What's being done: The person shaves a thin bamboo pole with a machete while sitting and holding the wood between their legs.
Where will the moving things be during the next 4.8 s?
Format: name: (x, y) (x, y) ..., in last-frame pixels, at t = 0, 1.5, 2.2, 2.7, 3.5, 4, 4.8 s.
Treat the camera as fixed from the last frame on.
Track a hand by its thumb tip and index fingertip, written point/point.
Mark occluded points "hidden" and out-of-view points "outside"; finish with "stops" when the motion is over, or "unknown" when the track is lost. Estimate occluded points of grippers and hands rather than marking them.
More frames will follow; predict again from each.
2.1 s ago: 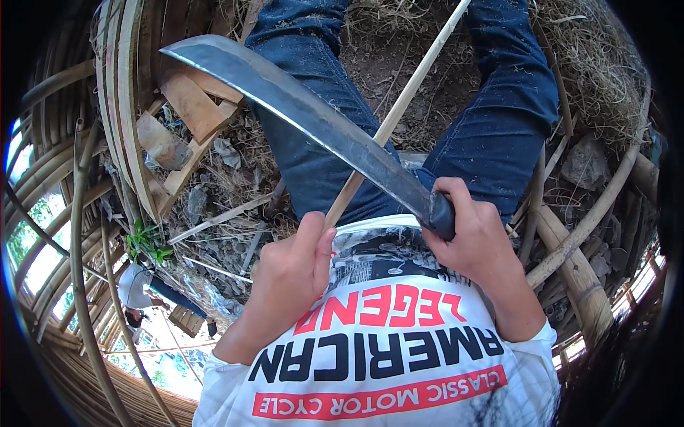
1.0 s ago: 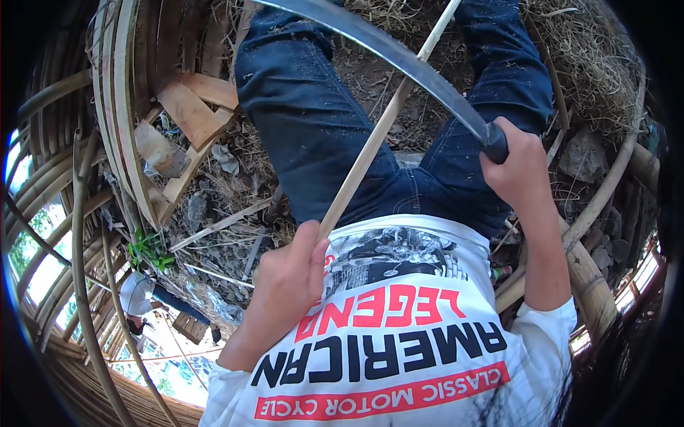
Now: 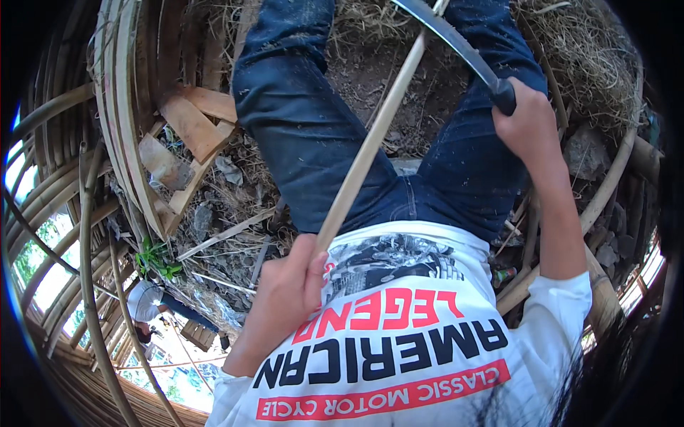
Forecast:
machete with black handle: (449, 35) (410, 38) (441, 20) (419, 23) outside outside outside
thin pale bamboo strip: (381, 124) (385, 81) (402, 84) (392, 95) (398, 101) (391, 91) (399, 89)
left hand: (323, 253)/(317, 251) (324, 230)/(314, 225) (330, 249)/(331, 261) (321, 264)/(323, 276) (320, 269)/(325, 278) (309, 249)/(303, 248) (317, 255)/(318, 267)
right hand: (493, 99)/(502, 96) (476, 129)/(490, 123) (510, 108)/(517, 104) (500, 105)/(511, 97) (511, 69)/(517, 64) (507, 66)/(516, 60) (506, 71)/(514, 66)

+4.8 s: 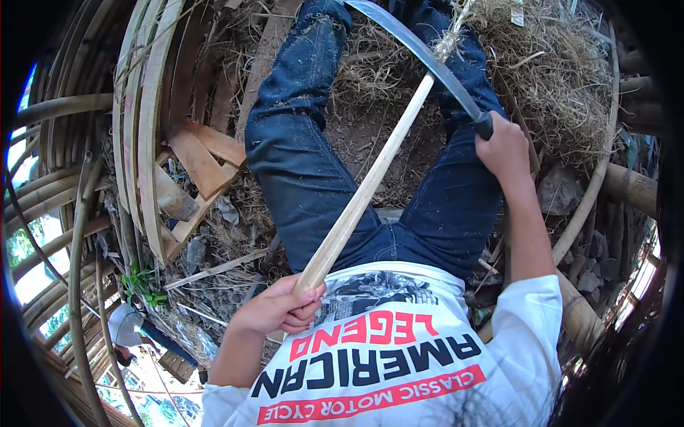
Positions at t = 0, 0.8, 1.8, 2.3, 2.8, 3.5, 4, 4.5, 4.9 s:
machete with black handle: (430, 60) (372, 109) (370, 130) (337, 147) (331, 130) (385, 67) (391, 80) (333, 162) (358, 138)
thin pale bamboo strip: (389, 151) (373, 139) (383, 155) (381, 152) (373, 148) (369, 144) (379, 143) (384, 167) (382, 173)
left hand: (315, 286)/(314, 297) (309, 266)/(297, 267) (334, 256)/(319, 258) (330, 257)/(314, 259) (314, 267)/(299, 267) (306, 283)/(295, 285) (321, 272)/(308, 275) (333, 276)/(319, 266) (334, 277)/(320, 267)
right hand: (482, 128)/(489, 123) (426, 197)/(445, 191) (438, 213)/(450, 209) (426, 212)/(436, 205) (425, 181)/(434, 173) (446, 149)/(453, 142) (422, 169)/(437, 169) (424, 232)/(430, 226) (427, 224)/(435, 223)

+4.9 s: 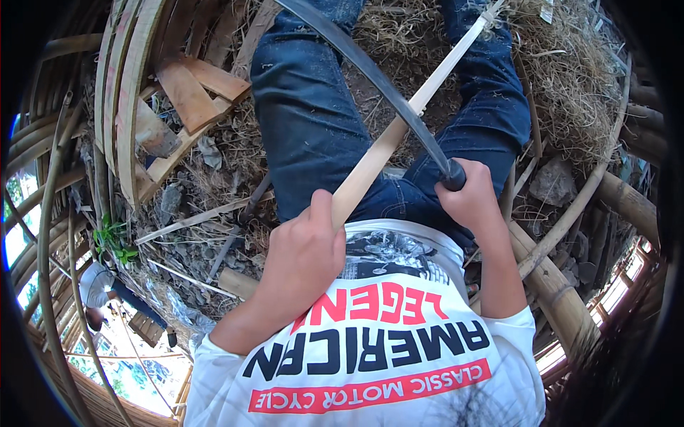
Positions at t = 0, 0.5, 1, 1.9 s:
machete with black handle: (379, 81) (357, 86) (415, 84) (428, 65)
thin pale bamboo strip: (408, 115) (391, 130) (386, 132) (377, 129)
left hand: (338, 226)/(325, 212) (321, 240)/(313, 221) (314, 244)/(308, 219) (292, 257)/(287, 234)
right hand: (441, 182)/(447, 183) (432, 174)/(437, 175) (442, 157)/(447, 158) (465, 122)/(468, 123)

